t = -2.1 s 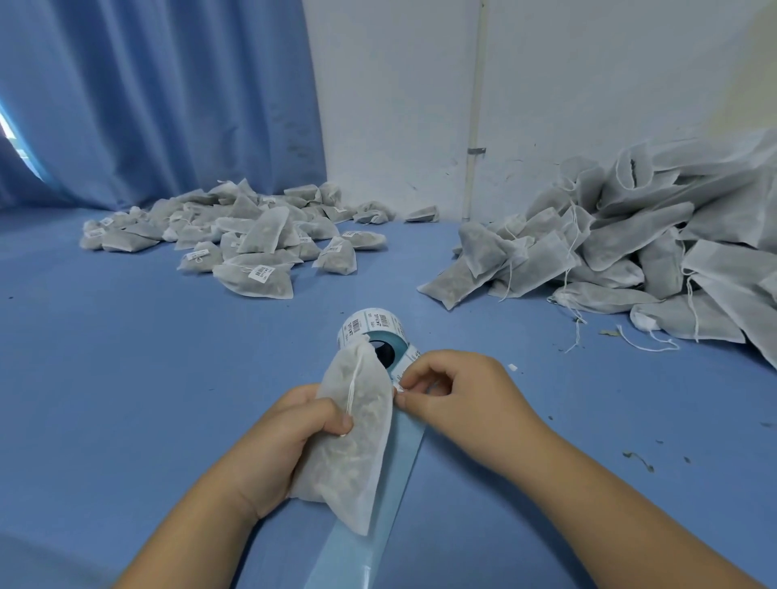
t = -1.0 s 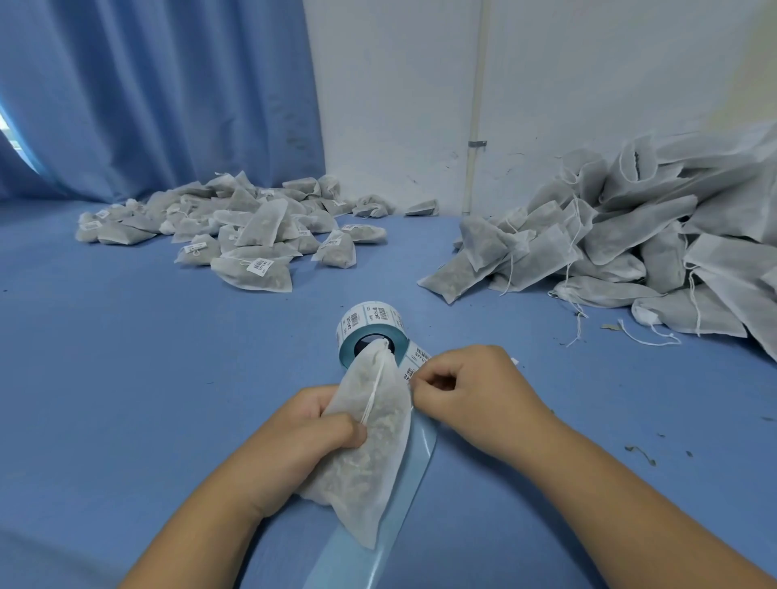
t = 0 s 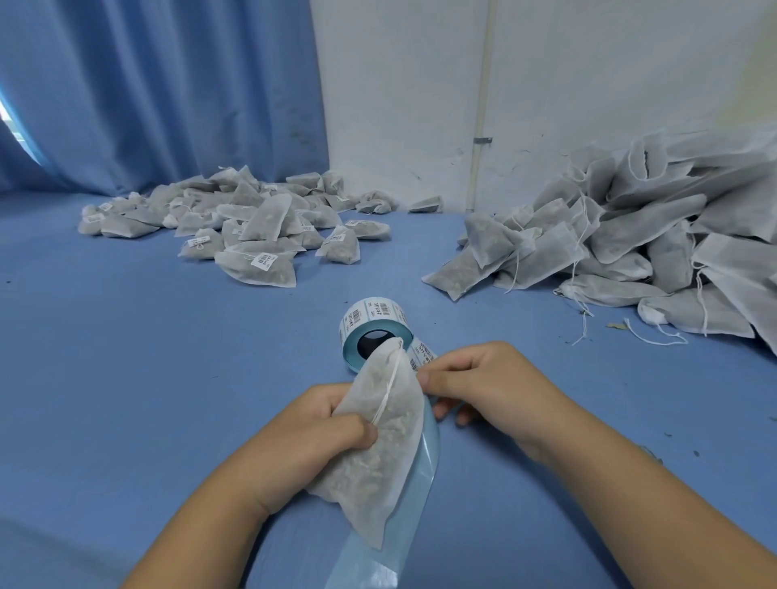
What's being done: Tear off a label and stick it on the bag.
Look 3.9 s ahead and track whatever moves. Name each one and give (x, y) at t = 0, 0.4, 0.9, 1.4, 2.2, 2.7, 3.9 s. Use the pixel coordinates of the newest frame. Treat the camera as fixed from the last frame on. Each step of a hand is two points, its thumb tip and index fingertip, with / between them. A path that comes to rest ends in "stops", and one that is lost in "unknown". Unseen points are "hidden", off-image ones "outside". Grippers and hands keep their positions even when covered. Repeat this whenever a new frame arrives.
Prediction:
white mesh drawstring bag: (376, 443) (367, 436) (350, 413) (473, 319) (527, 354) (530, 350) (513, 338)
white barcode label: (421, 357) (440, 368) (510, 353) (631, 313) (630, 318) (610, 327) (584, 319)
left hand: (372, 442)/(390, 439) (369, 440)/(383, 435) (360, 419)/(379, 407) (536, 293)/(542, 278) (639, 343)/(649, 335) (608, 330)/(631, 336) (574, 289)/(590, 326)
right hand: (411, 379)/(410, 388) (447, 362)/(446, 370) (516, 342)/(512, 355) (641, 309)/(638, 313) (633, 314)/(635, 319) (604, 339)/(590, 330) (599, 308)/(584, 319)

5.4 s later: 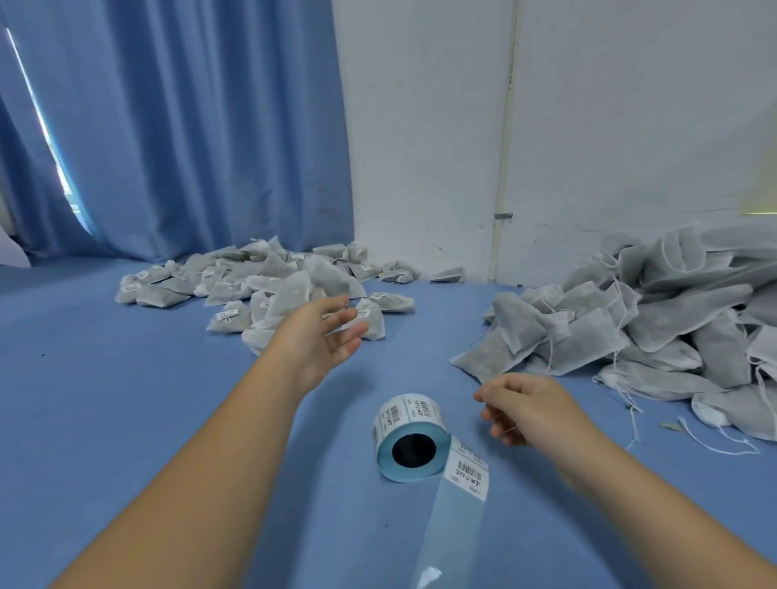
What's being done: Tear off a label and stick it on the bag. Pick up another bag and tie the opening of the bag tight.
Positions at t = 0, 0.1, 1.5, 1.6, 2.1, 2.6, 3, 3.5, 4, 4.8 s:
left hand: (348, 304)/(353, 305) (368, 304)/(374, 304) (673, 436)/(703, 436) (673, 437)/(702, 435) (671, 427)/(697, 422) outside/(747, 402) outside/(737, 404) (730, 448)/(712, 374) outside outside
right hand: (482, 394)/(474, 402) (493, 402)/(484, 411) outside outside outside (761, 426)/(749, 425) outside outside outside outside

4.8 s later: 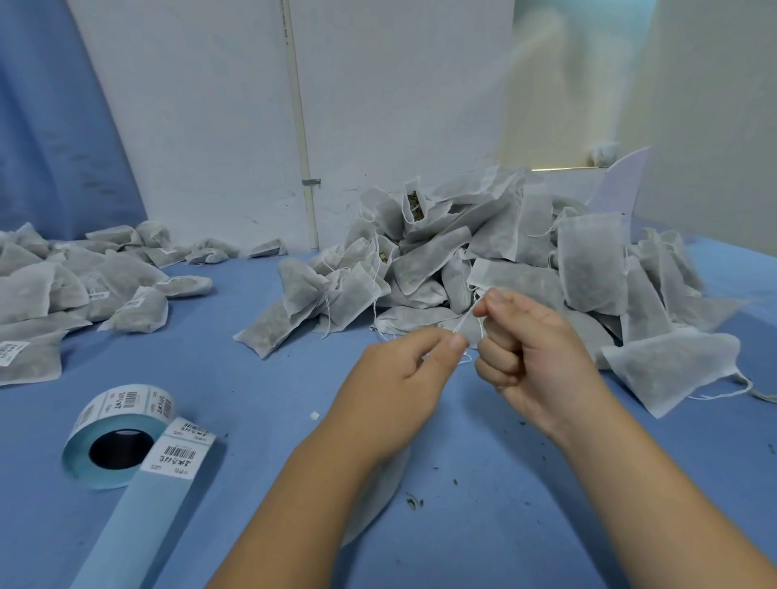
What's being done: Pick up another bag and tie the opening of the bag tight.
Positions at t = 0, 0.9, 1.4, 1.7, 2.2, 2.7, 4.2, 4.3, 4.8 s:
white mesh drawstring bag: (384, 468) (396, 458) (379, 481) (382, 488) (392, 478) (390, 488) (379, 486) stops
left hand: (463, 337)/(476, 359) (434, 317)/(464, 320) (417, 350)/(440, 332) (463, 349)/(461, 376) (413, 316)/(420, 338) (422, 332)/(422, 356) (437, 344)/(430, 368) (432, 340)/(422, 363) (430, 339)/(413, 365)
right hand: (489, 297)/(480, 315) (451, 319)/(447, 327) (430, 341)/(433, 349) (455, 327)/(454, 337) (453, 321)/(447, 331) (429, 341)/(423, 350) (442, 356)/(440, 364) (432, 344)/(435, 347) (425, 357)/(410, 357)

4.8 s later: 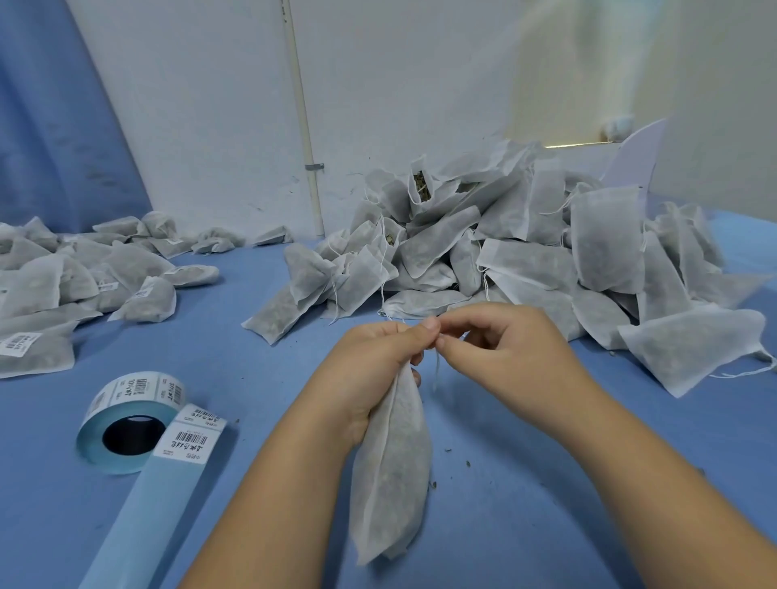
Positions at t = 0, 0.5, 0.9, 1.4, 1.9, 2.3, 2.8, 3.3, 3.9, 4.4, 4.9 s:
white mesh drawstring bag: (392, 465) (393, 465) (393, 466) (402, 464) (400, 457) (403, 460) (404, 463) (395, 454) (424, 453) (435, 428) (371, 429)
left hand: (440, 320)/(424, 347) (441, 325)/(428, 353) (451, 326)/(431, 359) (459, 354)/(456, 363) (451, 343)/(446, 358) (454, 344)/(446, 362) (462, 353)/(449, 368) (432, 323)/(442, 351) (432, 369)/(429, 373) (414, 358)/(404, 370) (356, 346)/(355, 367)
right hand: (435, 338)/(420, 338) (438, 340)/(418, 333) (443, 345)/(433, 331) (445, 342)/(443, 324) (458, 320)/(454, 328) (446, 330)/(449, 344) (444, 337)/(449, 357) (471, 314)/(478, 337) (491, 293)/(499, 319) (455, 317)/(463, 334) (388, 416)/(394, 424)

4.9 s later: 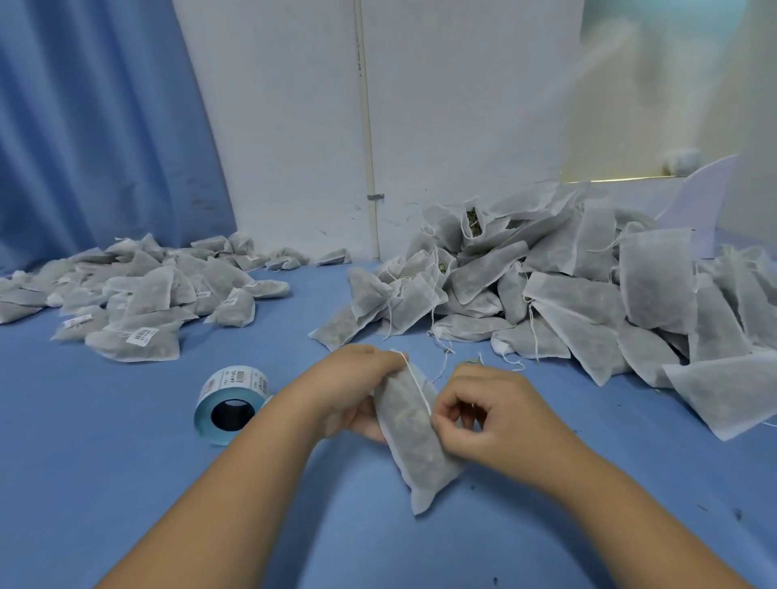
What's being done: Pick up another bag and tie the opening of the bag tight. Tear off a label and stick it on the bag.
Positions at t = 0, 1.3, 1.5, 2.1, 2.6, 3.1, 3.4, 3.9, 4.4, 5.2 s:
white mesh drawstring bag: (419, 431) (245, 379) (238, 384) (194, 388) (193, 442) (202, 449) (209, 447) (205, 451) stops
label roll with blue backing strip: (232, 404) (232, 404) (232, 404) (232, 404) (232, 404) (209, 402) (213, 400) (218, 399) (214, 400) (201, 405)
left hand: (409, 360)/(407, 378) (248, 398)/(264, 384) (233, 404)/(257, 390) (191, 396)/(223, 395) (188, 430)/(226, 435) (207, 437)/(232, 439) (208, 436)/(239, 435) (201, 440)/(235, 438) (203, 442)/(238, 440) (198, 448)/(241, 438)
right hand: (434, 420)/(439, 427) (236, 387)/(254, 385) (227, 402)/(251, 395) (266, 374)/(287, 393) (232, 449)/(251, 435) (246, 454)/(246, 448) (243, 453)/(249, 443) (240, 451)/(249, 437) (248, 442)/(253, 454) (294, 411)/(287, 428)

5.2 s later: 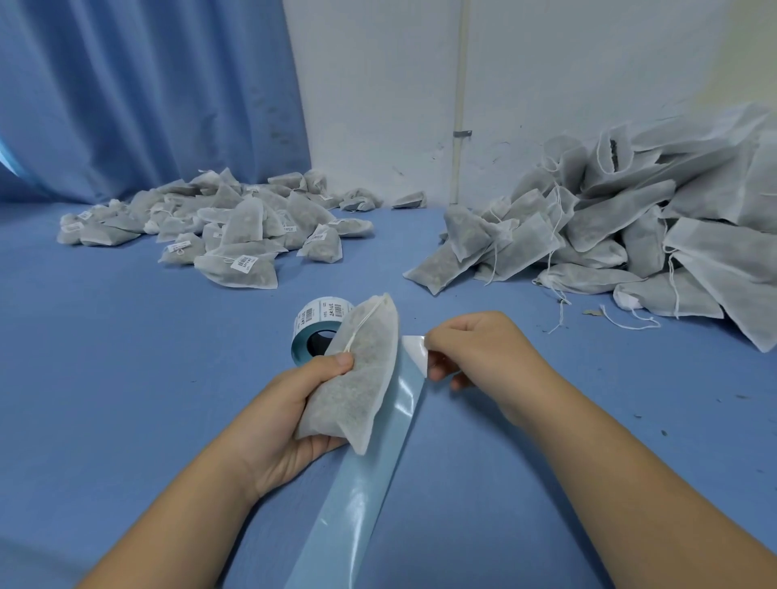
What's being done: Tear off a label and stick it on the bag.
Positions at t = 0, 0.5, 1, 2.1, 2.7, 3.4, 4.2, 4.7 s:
white mesh drawstring bag: (357, 375) (356, 364) (456, 265) (581, 326) (566, 322) (571, 317) (611, 324) (629, 325)
white barcode label: (414, 353) (457, 333) (562, 319) (613, 317) (588, 309) (589, 302) (613, 309) (635, 315)
left hand: (354, 366)/(378, 364) (347, 354)/(374, 366) (458, 255)/(460, 271) (609, 331)/(592, 333) (602, 323)/(574, 322) (576, 297)/(616, 318) (642, 307)/(637, 331) (632, 338)/(652, 339)
right hand: (429, 344)/(429, 358) (478, 322)/(468, 336) (578, 313)/(568, 324) (625, 300)/(617, 316) (596, 318)/(580, 310) (591, 335)/(562, 306) (608, 304)/(609, 314) (632, 287)/(632, 313)

